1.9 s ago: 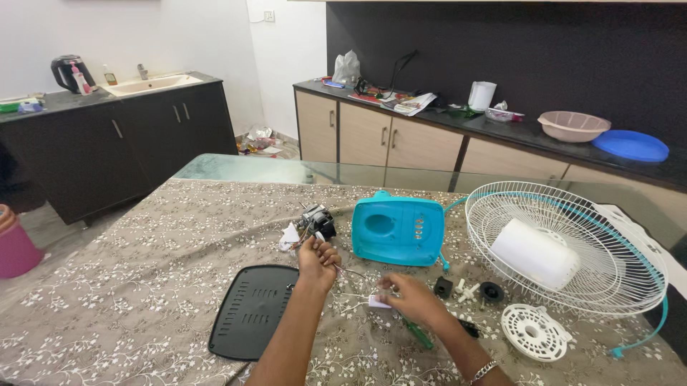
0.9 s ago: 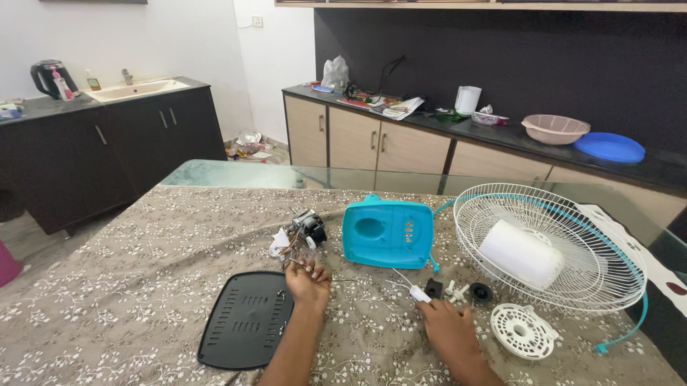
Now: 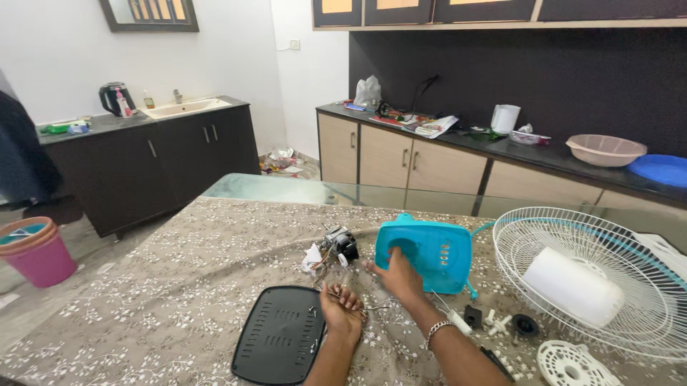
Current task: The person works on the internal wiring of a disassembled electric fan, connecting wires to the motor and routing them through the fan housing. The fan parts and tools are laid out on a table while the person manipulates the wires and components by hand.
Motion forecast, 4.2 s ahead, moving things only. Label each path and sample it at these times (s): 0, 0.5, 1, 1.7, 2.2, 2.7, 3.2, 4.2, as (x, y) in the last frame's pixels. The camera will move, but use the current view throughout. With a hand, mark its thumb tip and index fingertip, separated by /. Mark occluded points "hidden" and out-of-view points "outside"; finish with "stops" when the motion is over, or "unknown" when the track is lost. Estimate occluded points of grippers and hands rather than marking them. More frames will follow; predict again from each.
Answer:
turquoise fan base stand: (424, 254) (442, 243) (450, 217) (397, 257) (402, 251) (405, 235) stops
bundle of thin motor wires: (356, 308) (353, 303) (345, 292) (357, 291) (361, 297) (367, 302) (377, 294) (389, 296)
left hand: (323, 282)/(336, 292) (325, 283)/(334, 291) (331, 276)/(342, 282) (380, 292)/(377, 275) (349, 275)/(357, 286) (346, 276)/(361, 279) (367, 286)/(376, 288) (381, 300)/(368, 297)
right hand: (365, 264)/(391, 252) (403, 238)/(410, 235) (497, 217)/(487, 214) (440, 254)/(434, 236) (382, 313)/(416, 273) (411, 283)/(417, 269) (379, 307)/(377, 309) (407, 296)/(401, 293)

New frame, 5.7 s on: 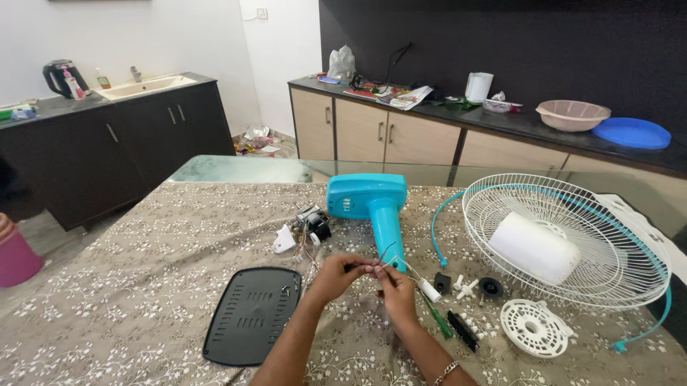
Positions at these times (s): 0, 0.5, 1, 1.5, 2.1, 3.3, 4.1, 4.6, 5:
bundle of thin motor wires: (376, 266) (365, 272) (362, 264) (362, 271) (363, 275) (368, 282) (369, 282) (364, 283) (369, 277)
left hand: (369, 268)/(374, 261) (363, 274)/(363, 269) (355, 263)/(355, 263) (357, 267)/(353, 270) (357, 278)/(357, 273) (362, 286)/(354, 286) (357, 291)/(353, 289) (361, 273)/(361, 270) (364, 271)/(363, 268)
right hand: (380, 270)/(373, 265) (380, 269)/(376, 265) (383, 270)/(382, 255) (362, 280)/(360, 278) (377, 269)/(371, 271) (387, 265)/(380, 260) (400, 265)/(392, 260) (400, 263)/(389, 265) (386, 266)/(375, 264)

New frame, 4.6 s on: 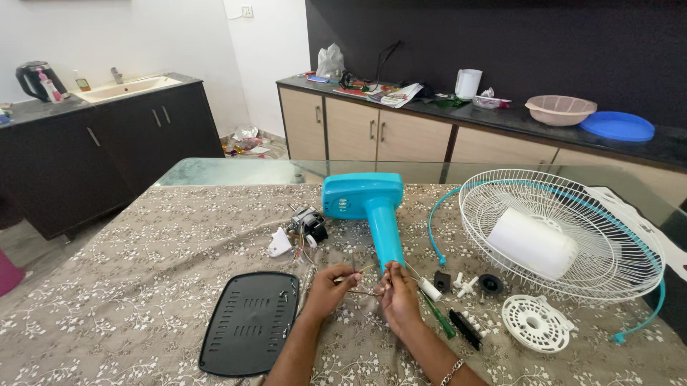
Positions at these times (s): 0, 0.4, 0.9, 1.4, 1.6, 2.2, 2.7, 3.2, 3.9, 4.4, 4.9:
bundle of thin motor wires: (363, 287) (367, 281) (367, 280) (373, 290) (376, 291) (374, 287) (378, 289) (376, 278) (374, 278) (375, 281) (360, 292)
left hand: (359, 277)/(359, 274) (362, 275)/(361, 272) (369, 280)/(366, 279) (374, 289)/(376, 283) (377, 294)/(378, 287) (373, 290)/(374, 279) (371, 296)/(378, 286) (368, 284)/(370, 279) (372, 289)/(370, 287) (377, 298)/(381, 285) (349, 274)/(355, 290)
right hand: (398, 265)/(387, 267) (384, 269)/(373, 267) (379, 271)/(369, 269) (396, 269)/(387, 268) (402, 266)/(392, 267) (397, 267)/(388, 265) (409, 265)/(399, 260) (407, 261)/(401, 249) (379, 275)/(363, 268) (390, 273)/(377, 274) (387, 279)/(376, 293)

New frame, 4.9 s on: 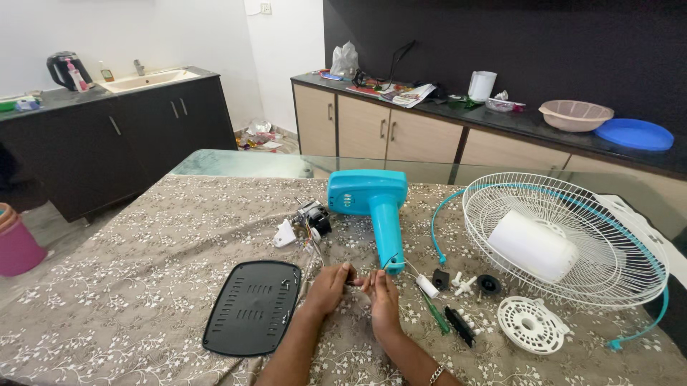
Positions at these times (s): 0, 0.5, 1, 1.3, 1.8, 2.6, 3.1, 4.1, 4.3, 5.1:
fan motor: (315, 218) (315, 215) (315, 222) (316, 226) (320, 226) (330, 236) (333, 228) stops
bundle of thin motor wires: (356, 282) (352, 285) (349, 296) (347, 303) (349, 304) (358, 304) (361, 294) (377, 265) stops
left hand: (347, 264)/(352, 280) (310, 218)/(300, 209) (325, 242)/(307, 202) (327, 249)/(309, 203) (334, 240)/(306, 205) (340, 255)/(325, 212) (352, 240)/(328, 203) (379, 256)/(384, 256) (374, 255)/(376, 253) (369, 257)/(371, 252)
right hand: (383, 271)/(371, 284) (375, 276)/(371, 293) (370, 290)/(367, 306) (369, 298)/(364, 315) (379, 289)/(371, 307) (396, 269)/(392, 281) (396, 261)/(388, 265) (385, 261)/(378, 259) stops

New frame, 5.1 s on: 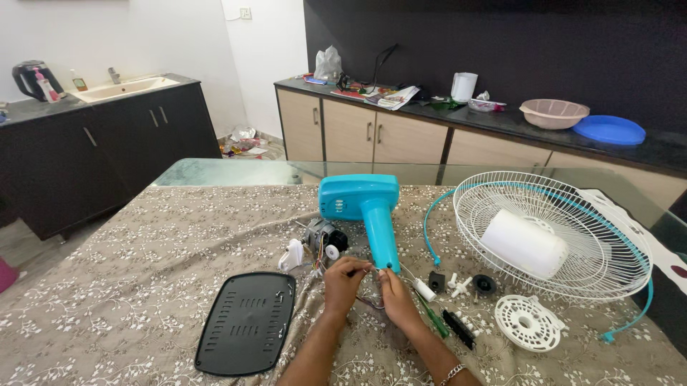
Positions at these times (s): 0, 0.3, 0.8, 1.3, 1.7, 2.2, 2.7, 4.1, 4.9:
bundle of thin motor wires: (371, 276) (375, 276) (378, 279) (377, 276) (372, 277) (368, 276) (368, 280) (371, 276) (385, 290)
left hand: (366, 270)/(368, 264) (373, 273)/(379, 269) (379, 279)/(383, 265) (377, 277)/(372, 254) (372, 276)/(376, 265) (365, 268)/(367, 263) (367, 274)/(369, 263) (368, 271)/(367, 253) (384, 235)/(382, 232)
right hand: (382, 273)/(376, 276) (384, 273)/(378, 273) (386, 274)/(379, 272) (385, 273)/(378, 269) (382, 275)/(374, 280) (375, 278)/(370, 274) (374, 277)/(365, 282) (374, 276)/(371, 270) (400, 266)/(392, 263)

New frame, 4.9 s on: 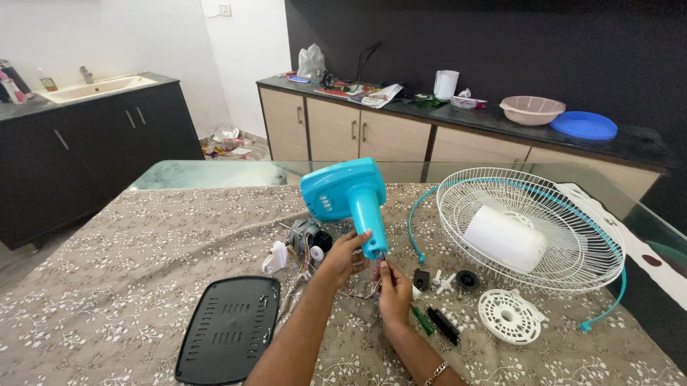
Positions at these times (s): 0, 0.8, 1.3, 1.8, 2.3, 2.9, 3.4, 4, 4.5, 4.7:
turquoise fan base stand: (352, 200) (344, 189) (335, 188) (342, 202) (352, 204) (349, 204) (332, 199) (331, 202) (333, 200) (338, 201)
left hand: (368, 234)/(367, 231) (338, 204)/(361, 204) (359, 211)/(357, 209) (358, 233)/(339, 222) (343, 242)/(337, 238) (348, 239)/(363, 246) (362, 232)/(353, 228) (361, 247)/(340, 241) (365, 255)/(339, 235) (369, 257)/(339, 235)
right hand: (385, 265)/(377, 261) (381, 265)/(373, 263) (379, 265)/(371, 262) (370, 269)/(363, 272) (373, 268)/(366, 269) (376, 267)/(370, 266) (379, 267)/(381, 260) (371, 271)/(374, 267) (369, 271)/(381, 271) (368, 274)/(374, 269)

